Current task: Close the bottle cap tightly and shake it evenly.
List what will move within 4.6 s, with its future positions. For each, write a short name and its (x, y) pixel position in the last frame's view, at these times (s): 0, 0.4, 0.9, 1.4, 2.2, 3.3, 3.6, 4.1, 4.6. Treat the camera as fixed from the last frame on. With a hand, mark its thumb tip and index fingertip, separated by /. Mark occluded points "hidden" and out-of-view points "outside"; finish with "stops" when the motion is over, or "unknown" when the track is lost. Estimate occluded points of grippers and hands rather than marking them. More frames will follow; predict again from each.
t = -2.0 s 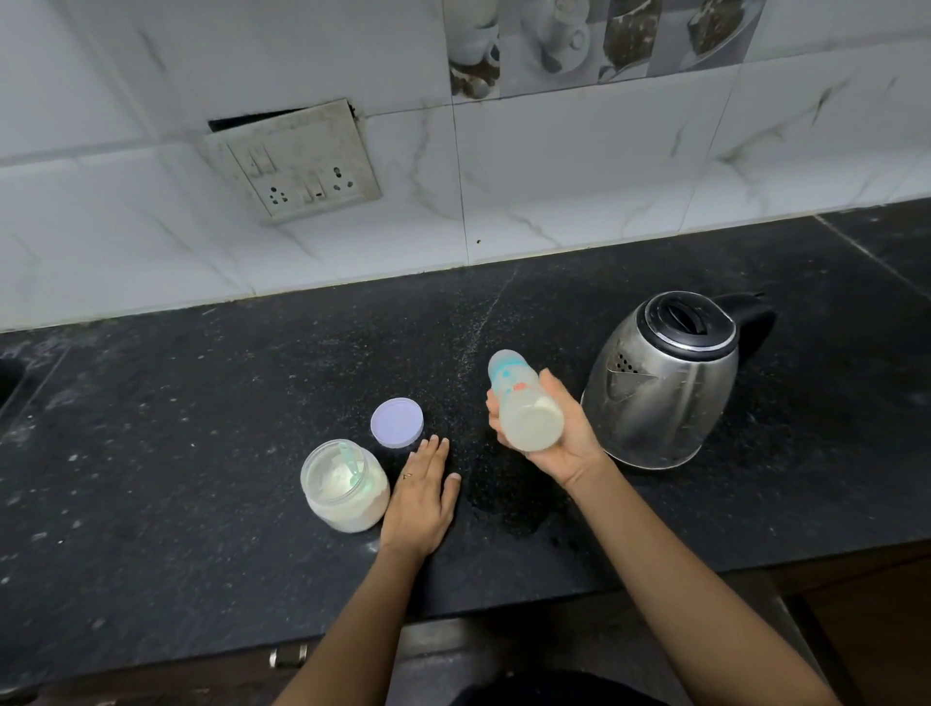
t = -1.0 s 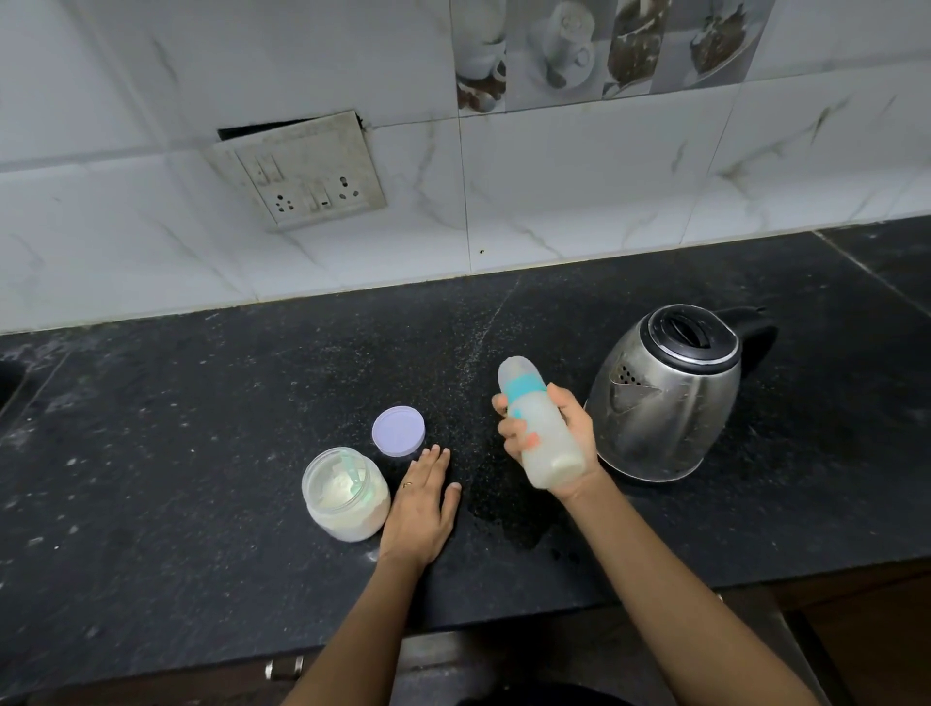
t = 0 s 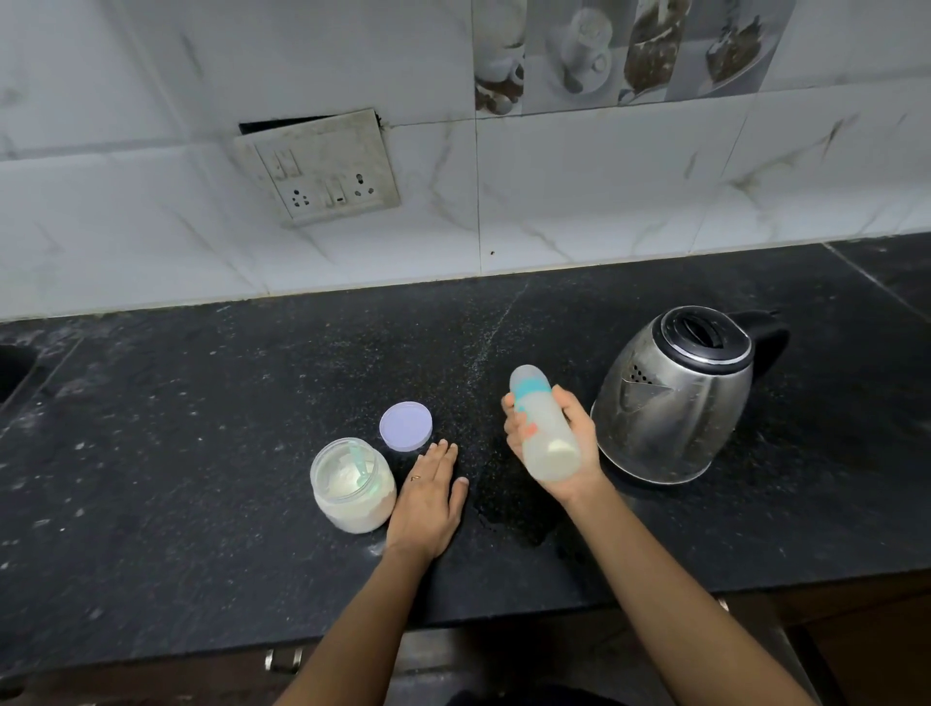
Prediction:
baby bottle with teal collar and clear cap: (544, 425) (544, 422) (552, 412) (548, 412) (551, 436) (558, 441) (559, 416) (559, 420) (544, 411)
right hand: (544, 390)/(506, 387) (544, 387)/(507, 387) (561, 376)/(513, 379) (556, 380)/(510, 378) (543, 402)/(508, 399) (545, 394)/(506, 391) (556, 378)/(509, 377) (562, 389)/(508, 380) (552, 372)/(512, 379)

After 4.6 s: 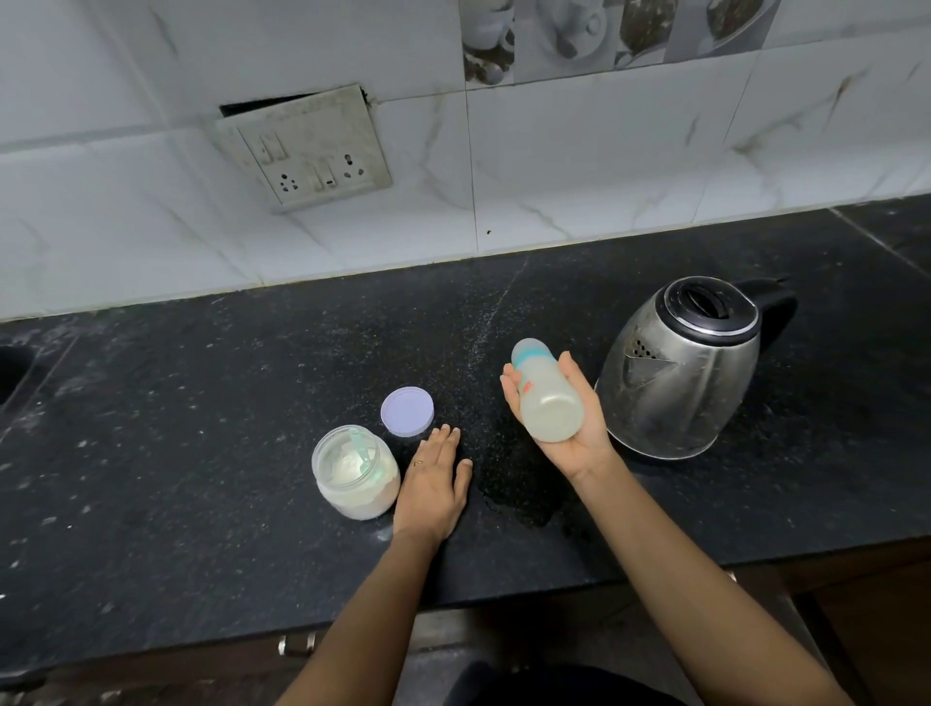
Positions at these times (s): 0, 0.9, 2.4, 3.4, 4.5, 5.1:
baby bottle with teal collar and clear cap: (545, 392) (546, 389) (562, 395) (570, 418) (557, 399) (532, 371)
right hand: (552, 351)/(513, 360) (547, 356)/(507, 355) (542, 353)/(504, 360) (551, 357)/(503, 358) (548, 353)/(507, 362) (540, 321)/(512, 334)

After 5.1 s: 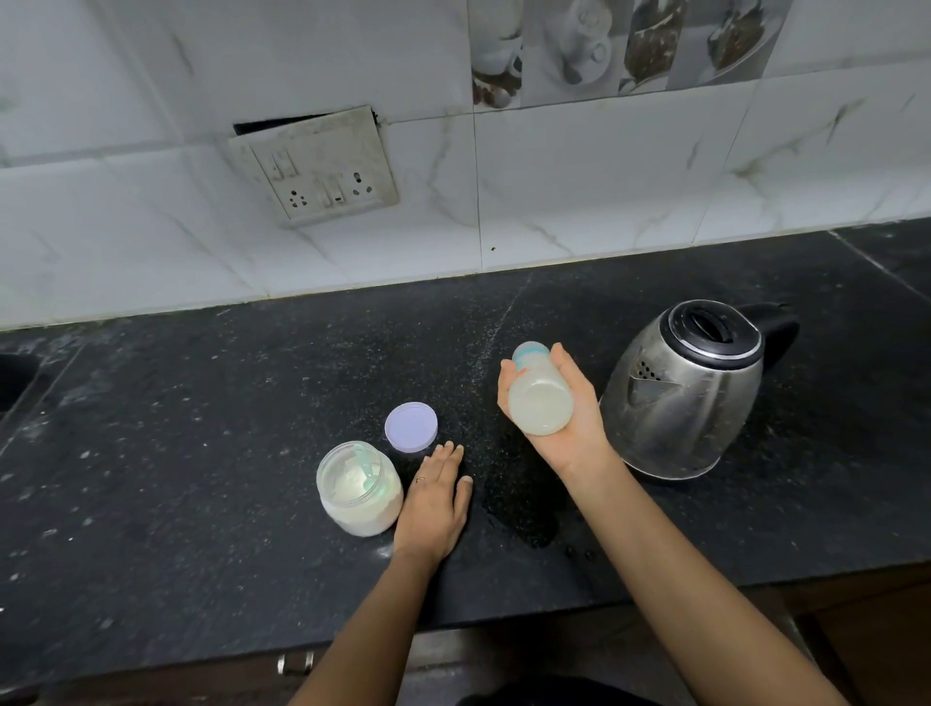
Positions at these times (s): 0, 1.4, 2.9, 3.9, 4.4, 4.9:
baby bottle with teal collar and clear cap: (538, 390) (556, 402) (573, 425) (556, 379) (544, 393) (553, 414)
right hand: (546, 342)/(519, 353) (561, 362)/(517, 365) (553, 384)/(515, 387) (562, 340)/(515, 342) (556, 347)/(524, 355) (550, 371)/(514, 381)

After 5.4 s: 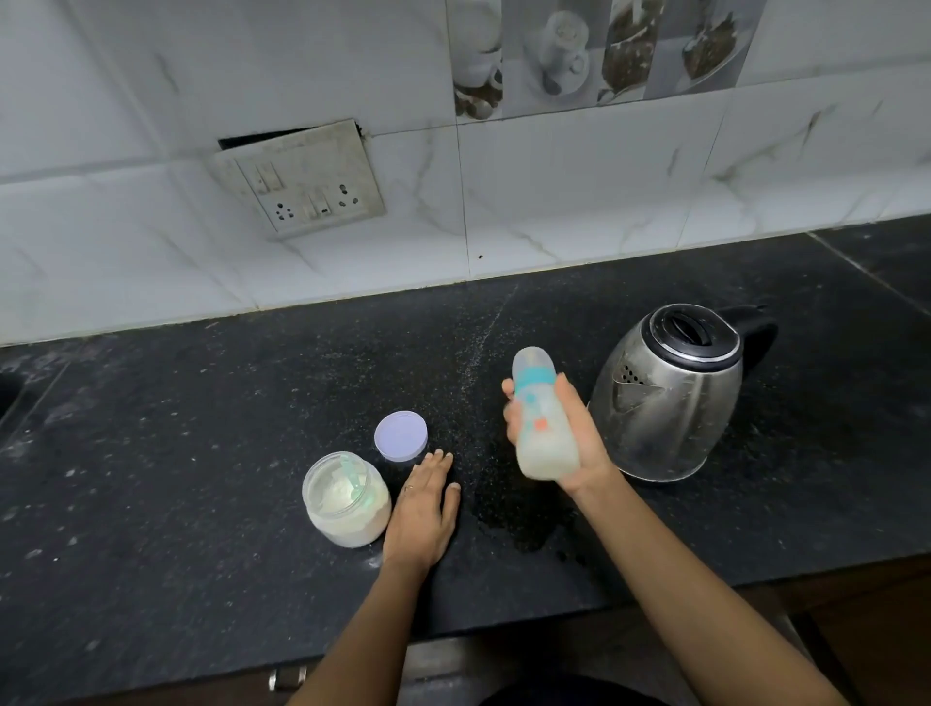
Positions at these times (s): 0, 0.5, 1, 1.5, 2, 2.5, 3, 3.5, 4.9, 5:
baby bottle with teal collar and clear cap: (543, 416) (534, 418) (540, 422) (532, 427) (527, 399) (521, 396) (539, 408) (532, 413) (517, 422) (523, 421)
right hand: (553, 382)/(504, 377) (533, 383)/(493, 371) (532, 387)/(493, 381) (529, 392)/(491, 388) (527, 366)/(496, 363) (528, 359)/(511, 357) (546, 377)/(510, 371) (538, 380)/(514, 382) (512, 384)/(484, 384) (523, 379)/(493, 387)

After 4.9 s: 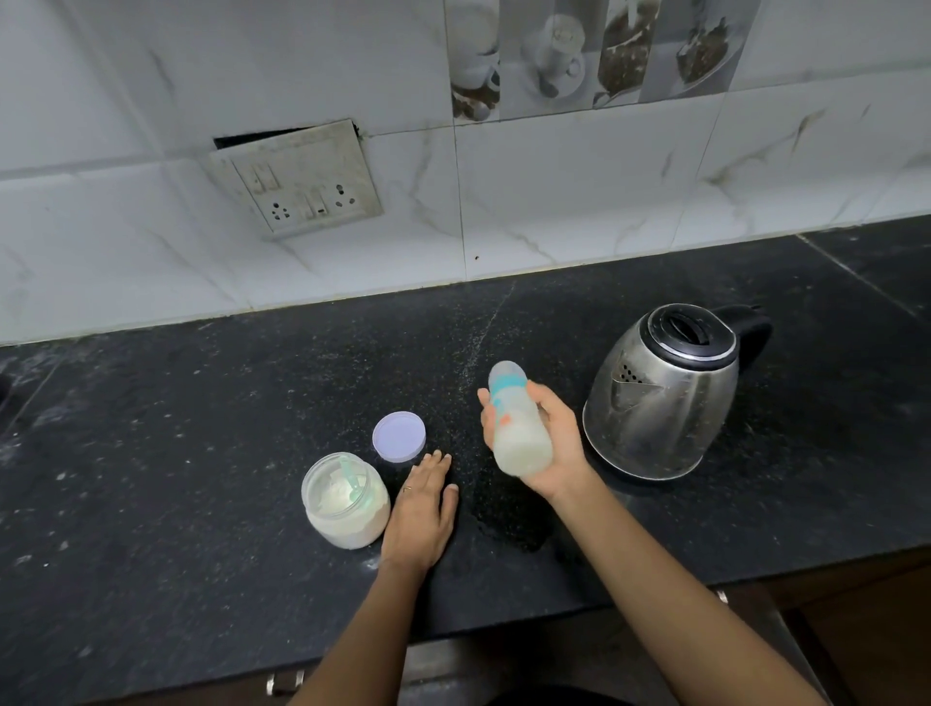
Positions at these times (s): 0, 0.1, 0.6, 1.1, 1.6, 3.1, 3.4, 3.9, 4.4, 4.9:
baby bottle with teal collar and clear cap: (518, 421) (523, 420) (520, 419) (519, 418) (507, 408) (493, 425) (505, 395) (493, 428) (500, 430) (503, 428)
right hand: (513, 384)/(484, 384) (523, 378)/(492, 387) (518, 377)/(484, 378) (512, 388)/(473, 377) (503, 373)/(481, 369) (488, 406)/(492, 345) (506, 375)/(518, 326) (487, 409)/(492, 350) (492, 410)/(507, 346) (498, 403)/(501, 356)

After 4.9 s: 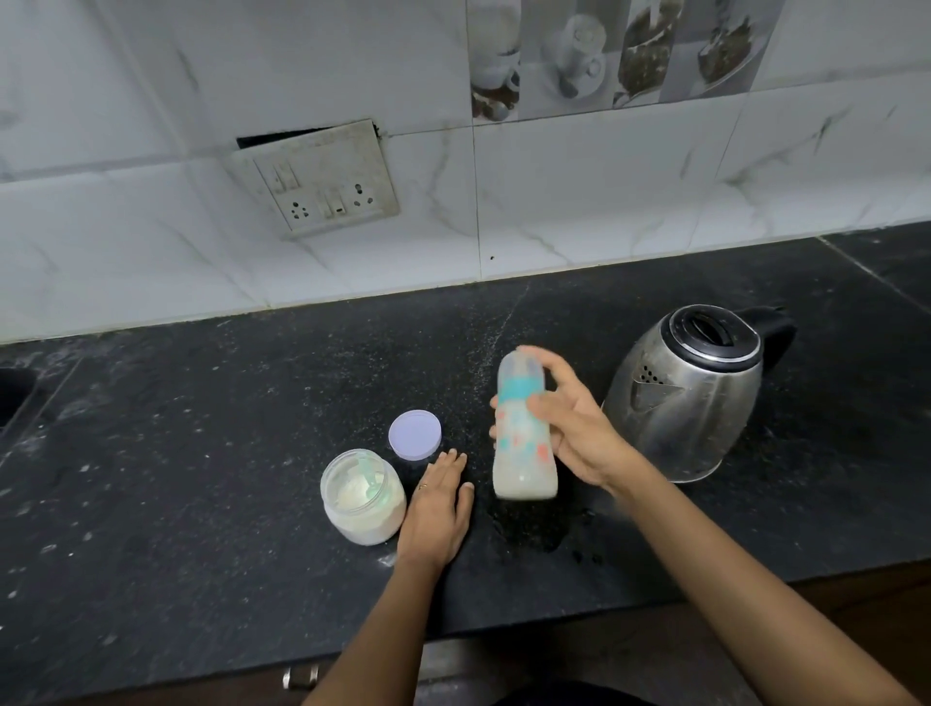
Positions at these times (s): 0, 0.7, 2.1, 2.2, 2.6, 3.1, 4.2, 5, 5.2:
baby bottle with teal collar and clear cap: (522, 426) (530, 400) (524, 400) (520, 404) (510, 426) (517, 420) (529, 427) (551, 416) (549, 404)
right hand: (519, 401)/(520, 355) (530, 383)/(539, 342) (526, 377)/(540, 339) (522, 378)/(535, 340) (503, 404)/(511, 352) (517, 395)/(525, 350) (525, 391)/(516, 358) (544, 369)/(500, 377) (552, 365)/(510, 375)

